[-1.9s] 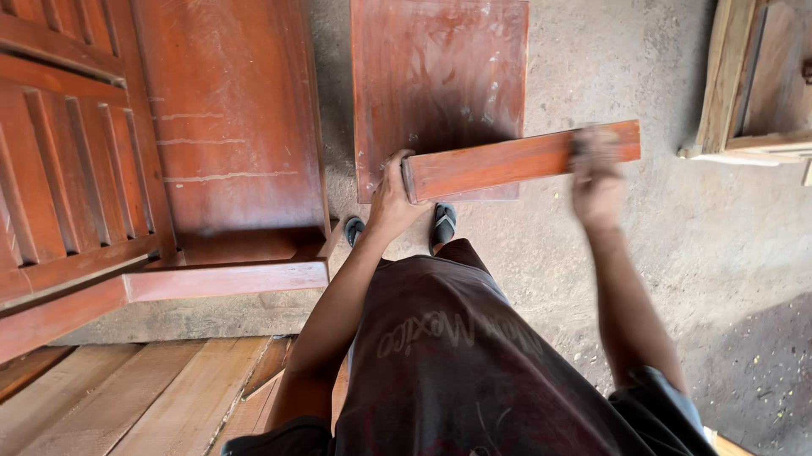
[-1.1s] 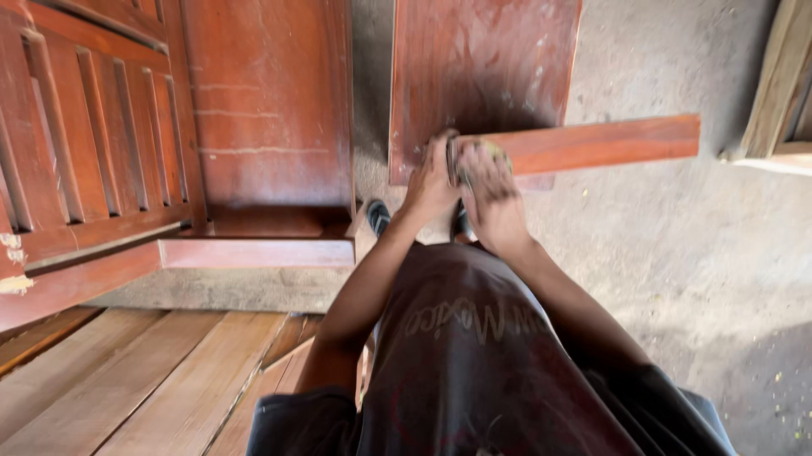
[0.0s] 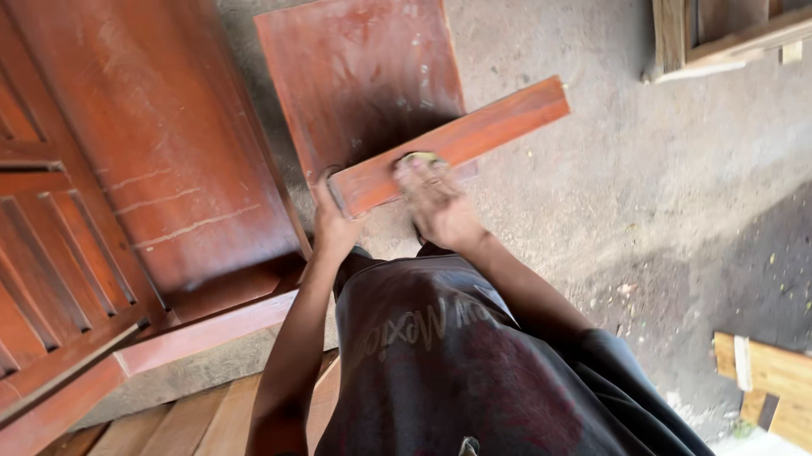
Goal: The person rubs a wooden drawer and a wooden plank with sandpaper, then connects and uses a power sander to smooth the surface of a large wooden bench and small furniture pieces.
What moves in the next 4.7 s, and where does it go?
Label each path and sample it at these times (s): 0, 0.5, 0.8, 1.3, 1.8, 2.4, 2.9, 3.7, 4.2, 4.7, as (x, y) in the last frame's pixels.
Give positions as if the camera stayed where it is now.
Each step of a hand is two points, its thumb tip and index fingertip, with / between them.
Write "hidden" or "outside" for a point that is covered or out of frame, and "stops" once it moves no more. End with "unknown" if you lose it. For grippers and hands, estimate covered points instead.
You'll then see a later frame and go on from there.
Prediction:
red-brown wooden drawer: (450, 146) (449, 146) (449, 146) (449, 146) (449, 146) (449, 146) (445, 147) (432, 146) (456, 144) (397, 106)
worn piece of sandpaper: (420, 167) (653, 141) (593, 138) (543, 160) (513, 182) (555, 172) (566, 107) (538, 162) (426, 161) (538, 31)
left hand: (369, 207)/(331, 168) (380, 195)/(332, 152) (462, 155)/(453, 124) (522, 159)/(518, 134) (484, 165)/(497, 174) (522, 151)/(533, 163) (497, 150)/(499, 82) (358, 193)/(309, 162) (354, 198)/(331, 169) (412, 153)/(360, 71)
right hand: (441, 187)/(430, 160) (683, 144)/(665, 129) (635, 130)/(600, 117) (560, 187)/(539, 164) (511, 222)/(499, 204) (551, 218)/(547, 179) (575, 120)/(566, 97) (537, 168)/(526, 152) (420, 177)/(407, 150) (513, 64)/(517, 45)

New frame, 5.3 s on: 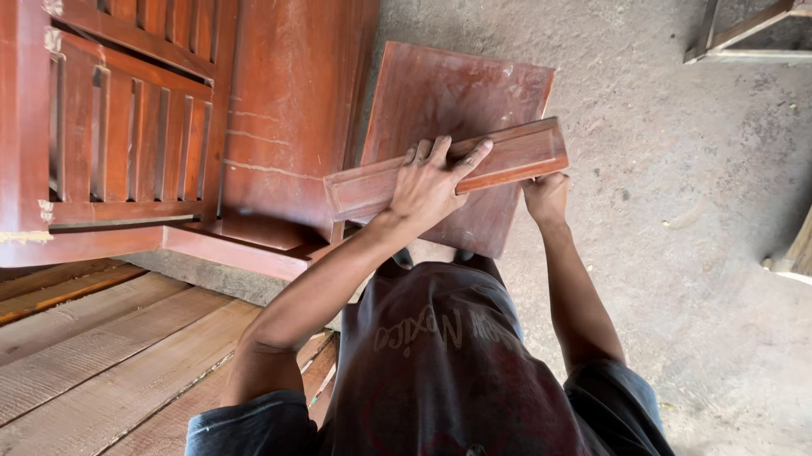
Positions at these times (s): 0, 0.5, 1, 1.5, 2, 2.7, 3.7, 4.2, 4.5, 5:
red-brown wooden drawer: (450, 170) (449, 180) (434, 183) (433, 184) (408, 179) (469, 165) (479, 151) (455, 149) (455, 150) (461, 181)
worn piece of sandpaper: (596, 180) (614, 188) (413, 219) (370, 223) (607, 300) (606, 194) (559, 121) (648, 249) (685, 303) (613, 268)
left hand: (462, 195)/(492, 143) (422, 224)/(416, 164) (381, 233)/(344, 178) (379, 216)/(359, 184) (358, 267)/(316, 190) (434, 207)/(404, 131) (394, 198)/(366, 162) (383, 185)/(375, 173) (407, 218)/(411, 221) (501, 263)/(506, 256)
right hand: (519, 173)/(526, 166) (594, 188)/(601, 171) (403, 242)/(394, 220) (386, 242)/(368, 217) (595, 294)/(613, 281) (614, 189)/(595, 185) (553, 145)/(563, 117) (735, 239)/(755, 230) (680, 305)/(671, 317) (633, 294)/(622, 281)

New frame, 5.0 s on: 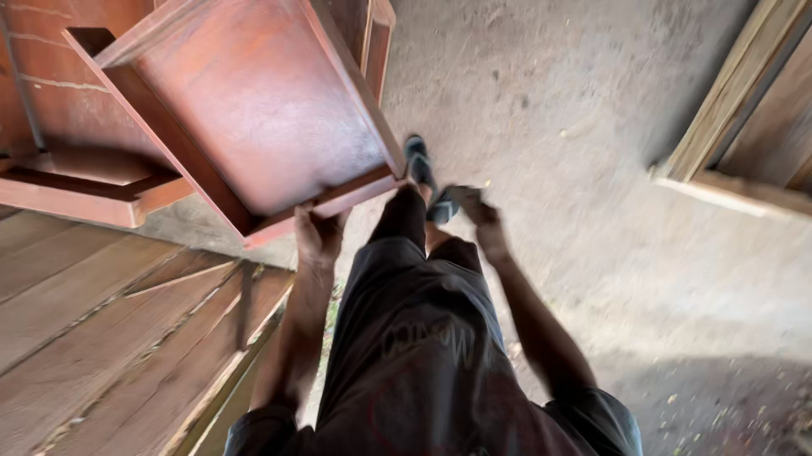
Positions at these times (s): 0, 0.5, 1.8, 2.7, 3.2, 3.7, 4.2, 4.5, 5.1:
red-brown wooden drawer: (247, 108) (448, 53) (430, 85) (384, 75) hidden hidden hidden hidden hidden
worn piece of sandpaper: (463, 198) hidden hidden hidden outside outside outside (394, 89) (392, 166)
small red-brown side table: (362, 38) (362, 38) (362, 38) (362, 38) (362, 38) (287, 60) (288, 52) (300, 62) (308, 73)
left hand: (307, 205)/(319, 196) (483, 155)/(495, 140) (485, 145)/(492, 135) (381, 126)/(386, 116) (363, 173)/(366, 165) (270, 172)/(286, 168) (373, 181)/(373, 193) (401, 182)/(410, 183) (373, 321)/(376, 311)
right hand: (478, 224)/(471, 210) (544, 106)/(550, 89) (509, 74)/(505, 67) (406, 35)/(397, 39) outside outside outside (382, 86)/(368, 77) (434, 132)/(442, 126)

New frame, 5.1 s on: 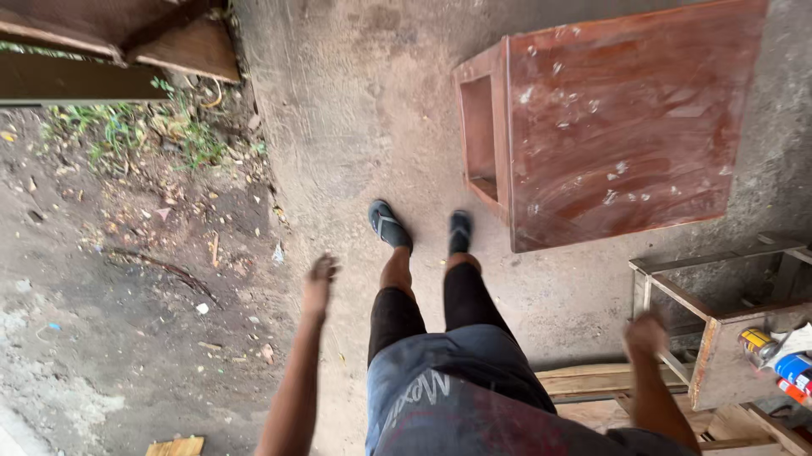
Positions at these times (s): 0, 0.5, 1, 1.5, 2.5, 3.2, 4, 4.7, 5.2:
worn piece of sandpaper: (544, 237) (481, 258) outside outside outside (397, 180) (574, 261) (551, 151) (523, 156)
small red-brown side table: (622, 127) (622, 127) (622, 127) (622, 127) (622, 127) (622, 127) (622, 127) (582, 118) (537, 121)
left hand: (328, 261)/(333, 253) (337, 119)/(336, 110) outside outside outside outside (562, 261)/(558, 245) (542, 141)/(532, 135) (516, 147)/(506, 138)
right hand: (581, 267)/(584, 269) (474, 247)/(468, 246) outside outside outside (390, 176)/(398, 178) (501, 430)/(500, 415) (710, 225)/(721, 214) (715, 149)/(701, 156)

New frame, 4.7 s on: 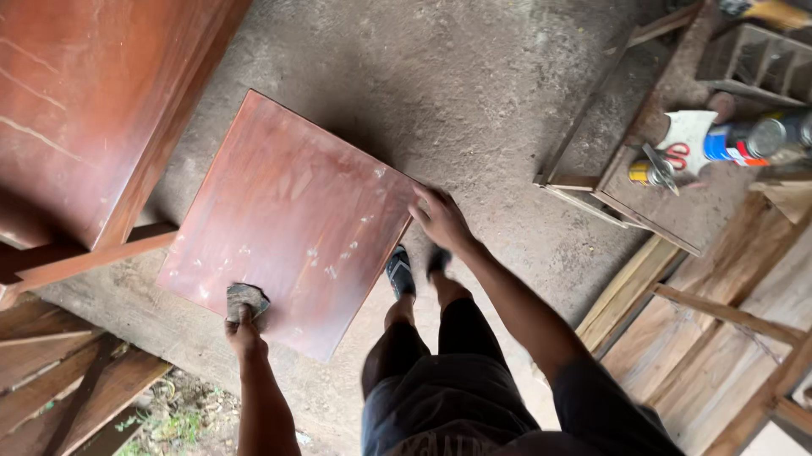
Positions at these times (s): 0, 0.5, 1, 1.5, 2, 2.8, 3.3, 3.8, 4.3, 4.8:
worn piece of sandpaper: (246, 301) (249, 311) (326, 203) (483, 187) (496, 212) (536, 178) (563, 167) hidden hidden hidden
small red-brown side table: (292, 222) (292, 237) (413, 220) (511, 258) (484, 263) (480, 293) stops
yellow corded power sander: hidden hidden hidden hidden hidden hidden outside outside (770, 15) outside
left hand: (242, 297)/(239, 296) (243, 308)/(240, 303) (317, 214)/(318, 212) (468, 191)/(469, 185) (485, 214)/(483, 205) (343, 56)/(342, 58) (406, 3)/(408, 6) outside outside outside
right hand: (413, 211)/(419, 190) (354, 169)/(374, 164) (539, 225)/(541, 245) (632, 327)/(618, 324) (587, 324)/(583, 328) (516, 177)/(556, 172) (640, 105)/(673, 98) outside (806, 12)/(806, 2) (794, 14)/outside

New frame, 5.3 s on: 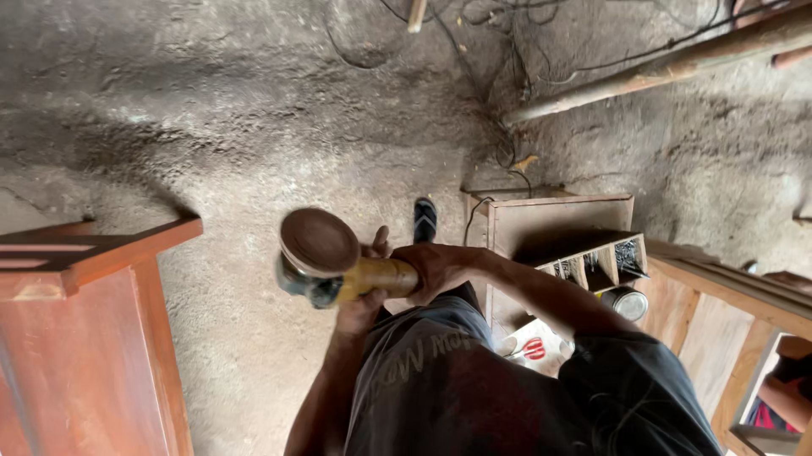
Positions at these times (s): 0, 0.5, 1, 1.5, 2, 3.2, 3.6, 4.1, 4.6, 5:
yellow corded power sander: (349, 270) outside (57, 373) (264, 74) (329, 92) (327, 247) (323, 340) outside outside outside
white power strip: (417, 14) (417, 14) (417, 14) (417, 14) (417, 14) (258, 176) (228, 247) stops
left hand: (389, 294)/(376, 240) outside (65, 362)/(21, 331) (269, 63)/(268, 63) (335, 79)/(336, 89) (322, 236)/(327, 230) (314, 334)/(319, 326) outside/(243, 452) outside outside
right hand: (413, 307)/(389, 271) (430, 155)/(423, 157) outside (329, 3)/outside outside (245, 177)/(243, 178) (209, 271)/(196, 271) (245, 296)/(245, 289) outside outside

